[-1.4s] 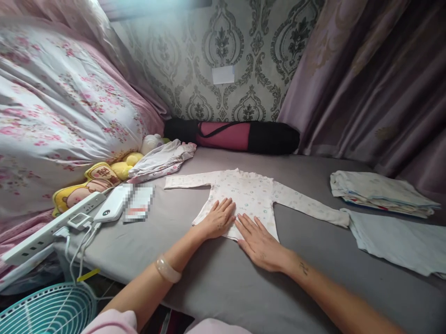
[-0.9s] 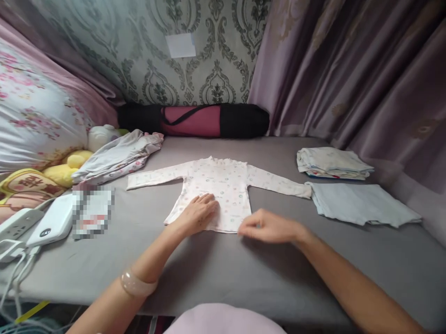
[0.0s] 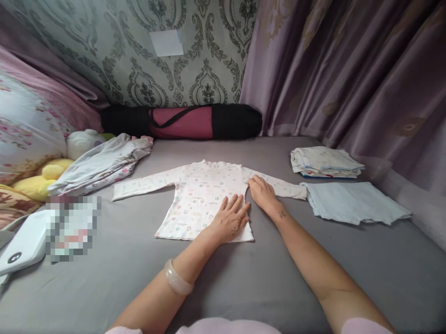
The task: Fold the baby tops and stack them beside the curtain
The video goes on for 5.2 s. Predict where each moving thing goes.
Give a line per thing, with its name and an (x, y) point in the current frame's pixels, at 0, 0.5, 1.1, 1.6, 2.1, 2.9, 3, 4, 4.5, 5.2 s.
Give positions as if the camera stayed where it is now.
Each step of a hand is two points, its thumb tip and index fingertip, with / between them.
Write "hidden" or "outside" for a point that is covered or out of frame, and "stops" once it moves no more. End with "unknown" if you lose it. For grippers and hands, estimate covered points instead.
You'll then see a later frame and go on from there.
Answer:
white patterned long-sleeve baby top: (207, 199) (207, 199) (207, 199) (207, 199) (211, 199) (219, 199) (220, 200) (215, 198) (211, 201) (212, 201)
left hand: (247, 218)/(249, 204) (272, 252)/(272, 233) (211, 204)/(210, 192) (213, 207)/(223, 195) (217, 198)/(225, 195) (224, 163)/(225, 163) (224, 163)/(225, 163) (247, 179)/(246, 169) (245, 180)/(246, 180) (191, 163)/(199, 166)
right hand: (252, 185)/(247, 186) (253, 184)/(247, 185) (220, 208)/(219, 192) (287, 170)/(282, 170) (293, 186)/(289, 184) (294, 176)/(294, 177) (294, 178)/(294, 180) (289, 159)/(288, 161) (226, 150)/(231, 152) (205, 157)/(207, 162)

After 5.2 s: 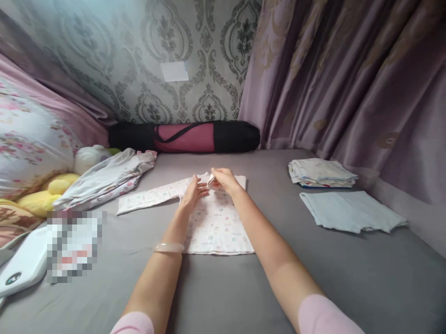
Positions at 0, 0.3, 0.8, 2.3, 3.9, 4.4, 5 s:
left hand: (196, 176)/(202, 179) (208, 182)/(205, 181) (201, 188)/(197, 187) (203, 192)/(203, 187) (129, 204)/(119, 206) (126, 169)/(126, 170) (179, 156)/(178, 161)
right hand: (210, 170)/(211, 175) (213, 180)/(212, 187) (224, 193)/(222, 183) (236, 189)/(245, 180) (185, 186)/(187, 181) (174, 192)/(186, 179) (201, 182)/(200, 179)

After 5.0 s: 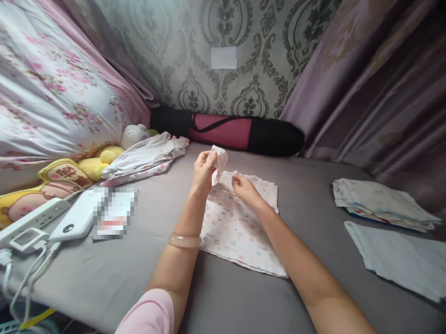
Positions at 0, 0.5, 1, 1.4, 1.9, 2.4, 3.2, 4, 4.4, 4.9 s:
left hand: (219, 152)/(215, 156) (213, 159)/(218, 160) (215, 189)/(221, 178) (212, 188)/(219, 178) (233, 180)/(230, 176) (231, 188)/(227, 179) (229, 190)/(226, 182) (220, 213)/(219, 198) stops
right hand: (231, 182)/(229, 177) (260, 182)/(253, 183) (263, 190)/(265, 178) (274, 191)/(271, 181) (221, 200)/(220, 181) (240, 196)/(244, 185) (266, 194)/(271, 185) (248, 189)/(251, 179) (244, 186)/(245, 177) (228, 183)/(229, 173)

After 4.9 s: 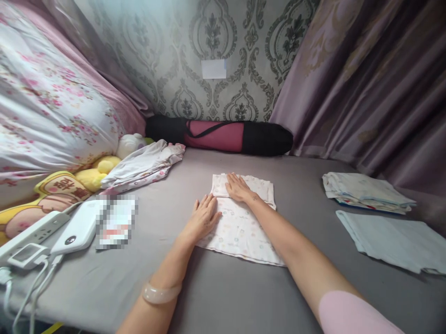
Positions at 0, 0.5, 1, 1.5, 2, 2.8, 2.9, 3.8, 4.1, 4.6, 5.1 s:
white patterned long-sleeve baby top: (242, 216) (242, 216) (242, 216) (242, 216) (242, 216) (243, 216) (242, 216) (244, 211) (245, 205) (243, 198) (244, 192)
left hand: (219, 213)/(217, 199) (217, 212)/(208, 192) (215, 212)/(205, 191) (225, 220)/(221, 198) (237, 247)/(233, 211) (198, 248)/(202, 242) (196, 247)/(201, 241) (200, 230)/(202, 229) (206, 210)/(206, 210) (210, 186)/(213, 183) (216, 178)/(217, 172)
right hand: (227, 184)/(227, 175) (213, 184)/(215, 175) (215, 185)/(219, 175) (241, 203)/(242, 190) (245, 254)/(232, 237) (290, 271)/(276, 258) (291, 269)/(279, 259) (295, 255)/(284, 253) (290, 236)/(283, 230) (279, 197)/(276, 194) (275, 184)/(273, 181)

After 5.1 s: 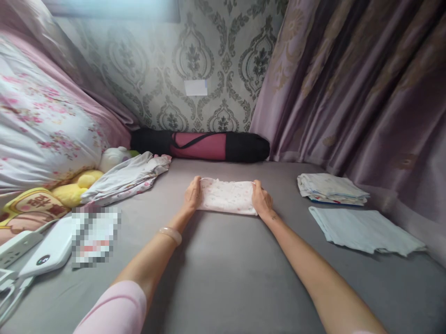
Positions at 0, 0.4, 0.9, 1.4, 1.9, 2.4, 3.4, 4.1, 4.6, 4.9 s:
left hand: (199, 184)/(201, 179) (201, 182)/(202, 179) (201, 182)/(198, 184) (197, 198)/(194, 204) (194, 197)/(192, 194) (216, 190)/(219, 183) (208, 192)/(202, 185) (194, 196)/(193, 190) (199, 198)/(200, 194) (199, 197)/(200, 194)
right hand: (254, 186)/(253, 184) (252, 184)/(254, 185) (252, 184)/(255, 188) (253, 204)/(257, 212) (252, 197)/(255, 200) (216, 198)/(218, 184) (233, 196)/(238, 187) (254, 194)/(257, 187) (240, 194)/(243, 186) (228, 192)/(230, 183)

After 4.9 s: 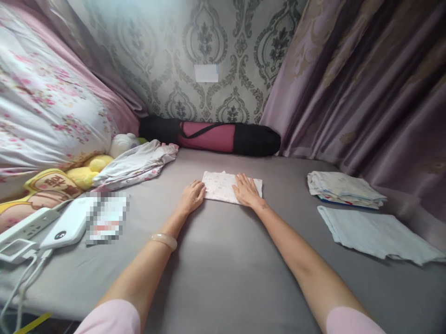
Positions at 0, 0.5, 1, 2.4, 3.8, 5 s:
white patterned long-sleeve baby top: (231, 187) (231, 187) (231, 187) (231, 188) (236, 185) (238, 198)
left hand: (205, 189)/(206, 186) (204, 188)/(206, 186) (201, 186)/(205, 185) (204, 174)/(204, 170) (213, 172)/(213, 172) (209, 201)/(213, 203)
right hand: (234, 186)/(237, 176) (225, 185)/(227, 177) (214, 183)/(217, 176) (257, 182)/(256, 179) (257, 179)/(255, 176) (265, 209)/(260, 208)

